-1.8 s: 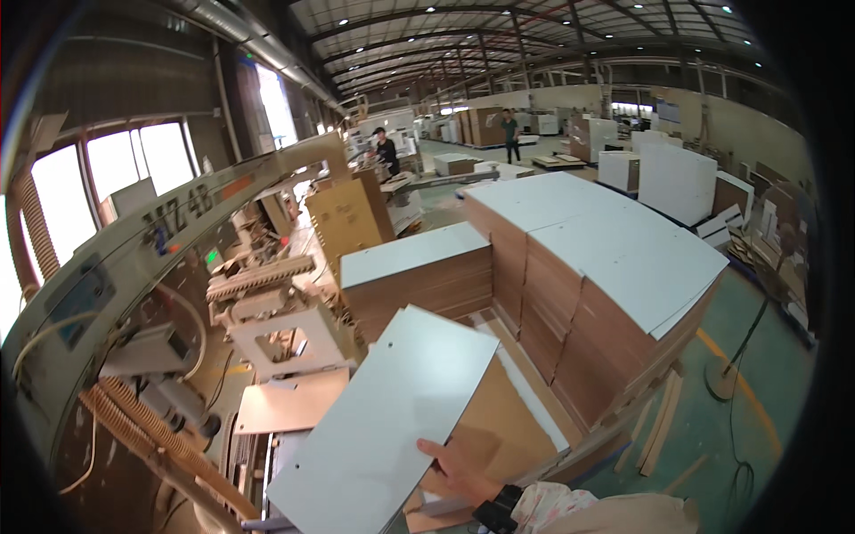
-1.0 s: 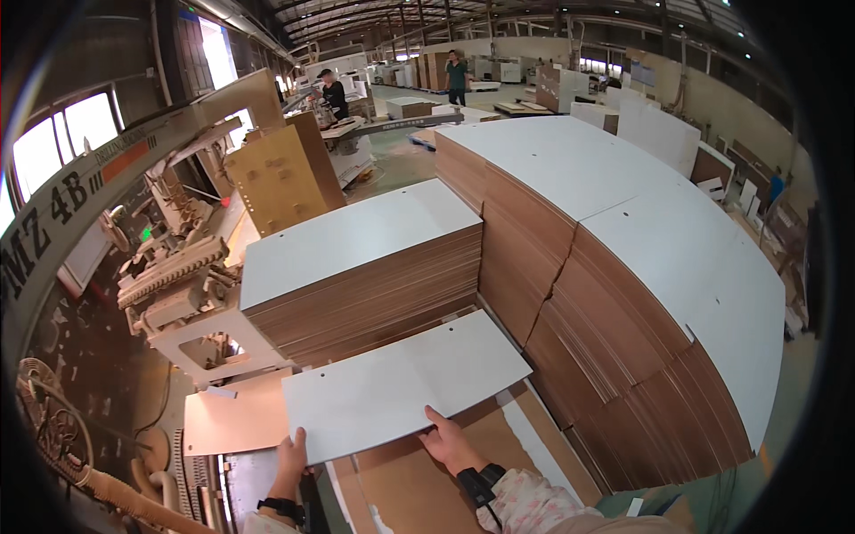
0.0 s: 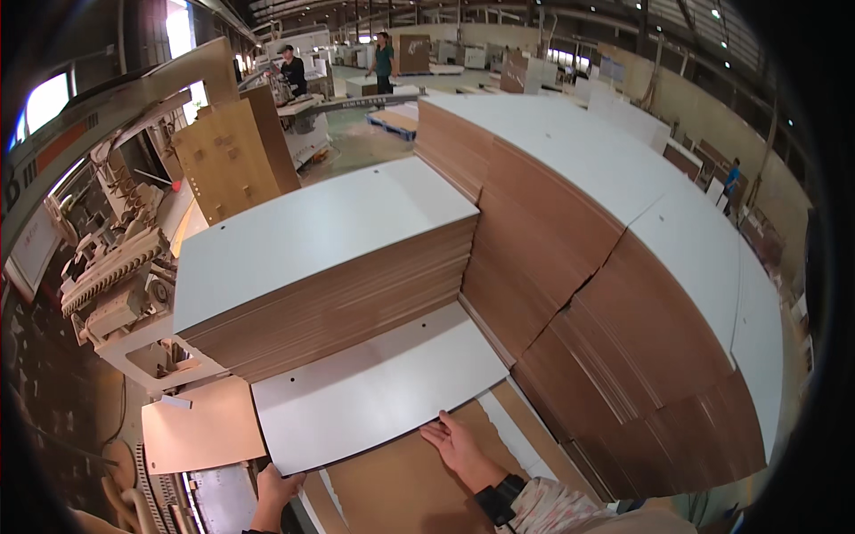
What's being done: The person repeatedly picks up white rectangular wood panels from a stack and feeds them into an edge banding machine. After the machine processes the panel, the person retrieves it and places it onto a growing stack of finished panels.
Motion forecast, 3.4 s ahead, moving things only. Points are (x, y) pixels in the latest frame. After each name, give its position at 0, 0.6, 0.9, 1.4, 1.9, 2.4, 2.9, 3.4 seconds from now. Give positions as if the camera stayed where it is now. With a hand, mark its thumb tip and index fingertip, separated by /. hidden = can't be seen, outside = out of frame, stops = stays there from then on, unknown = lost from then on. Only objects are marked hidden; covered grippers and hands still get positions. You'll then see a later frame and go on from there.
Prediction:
white rectangular wood panel: (381, 387) (315, 489) (315, 489) hidden hidden hidden hidden hidden
left hand: (304, 476)/(288, 474) outside outside outside outside outside outside outside
right hand: (442, 413)/(437, 417) (387, 507)/(381, 515) outside unknown

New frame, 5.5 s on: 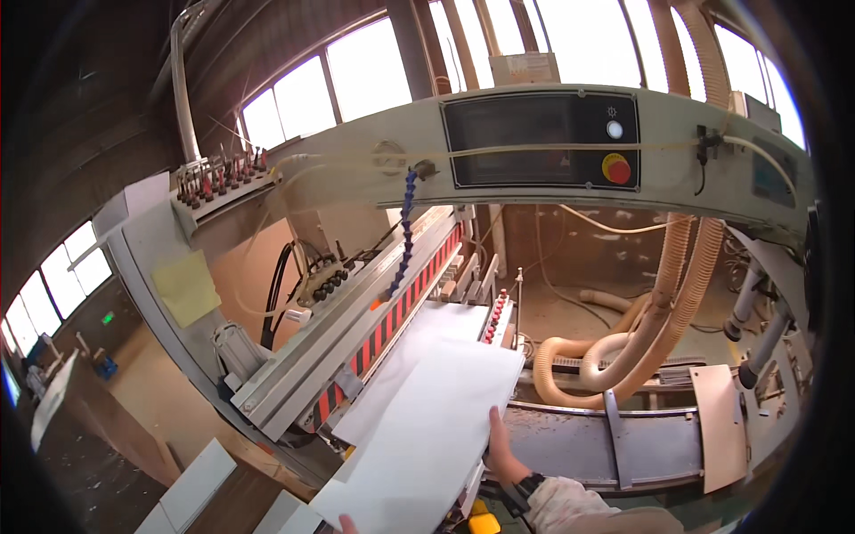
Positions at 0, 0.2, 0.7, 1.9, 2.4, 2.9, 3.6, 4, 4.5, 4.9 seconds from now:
white rectangular wood panel: (425, 434) (433, 397) (424, 370) (414, 383) (414, 388) (426, 389) (430, 379) (424, 368) stops
left hand: (354, 526)/(353, 518) (375, 502)/(373, 492) (379, 460)/(374, 450) (369, 467)/(374, 462) (383, 461)/(392, 450) (401, 455)/(412, 451) outside (362, 533)/outside outside (453, 409)/(433, 406)
right hand: (492, 410)/(479, 412) (487, 369)/(490, 367) (461, 342)/(479, 340) (482, 367)/(485, 359) (473, 373)/(466, 361) (484, 372)/(476, 362) (461, 379)/(472, 372) (465, 386)/(475, 379) (591, 427)/(581, 430) (582, 444)/(572, 448)

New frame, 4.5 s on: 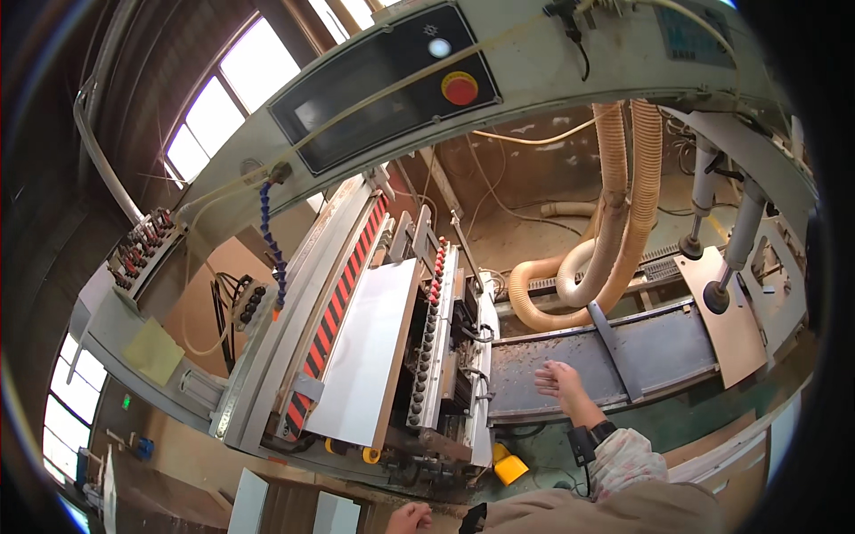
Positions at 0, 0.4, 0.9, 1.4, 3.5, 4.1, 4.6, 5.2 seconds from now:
left hand: (425, 506)/(428, 512) (387, 386)/(372, 388) (392, 364)/(371, 365) (381, 362)/(367, 358) unknown
right hand: (552, 362)/(545, 366) (550, 380)/(543, 385) (499, 396)/(492, 400) (418, 385)/(410, 386) unknown

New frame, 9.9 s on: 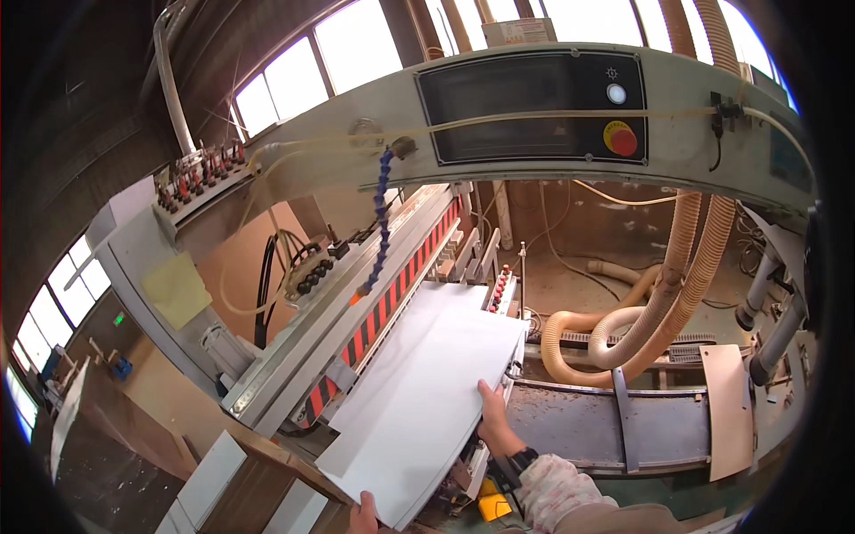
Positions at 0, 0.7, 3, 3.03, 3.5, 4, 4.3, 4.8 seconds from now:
white rectangular wood panel: (425, 407) (413, 362) (409, 366) (409, 366) (409, 366) (409, 366) (409, 366) (423, 350)
left hand: (368, 495)/(374, 495) (373, 457)/(382, 458) (269, 516)/(293, 513) (248, 533)/(275, 533) unknown
right hand: (479, 384)/(486, 375) (455, 329)/(476, 327) (479, 313)/(502, 301) (477, 313)/(499, 301) (494, 310)/(507, 304) (594, 368)/(588, 360) (606, 396)/(597, 397) (486, 429)/(479, 429)

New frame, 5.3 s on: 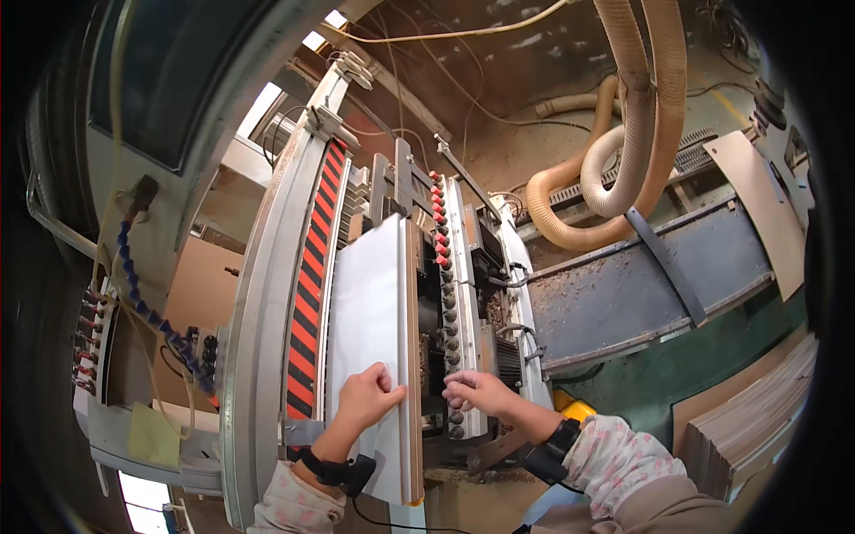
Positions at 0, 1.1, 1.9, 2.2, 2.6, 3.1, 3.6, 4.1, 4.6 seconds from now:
white rectangular wood panel: (413, 340) (390, 352) (638, 368) hidden hidden hidden hidden hidden hidden
white rectangular wood panel: (370, 340) (366, 333) (441, 349) stops
left hand: (400, 389)/(380, 391) (349, 396)/(329, 390) (398, 364)/(386, 364) (458, 385)/(442, 371) unknown
right hand: (452, 385)/(446, 384) (386, 334)/(406, 331) (645, 410)/(637, 387) unknown

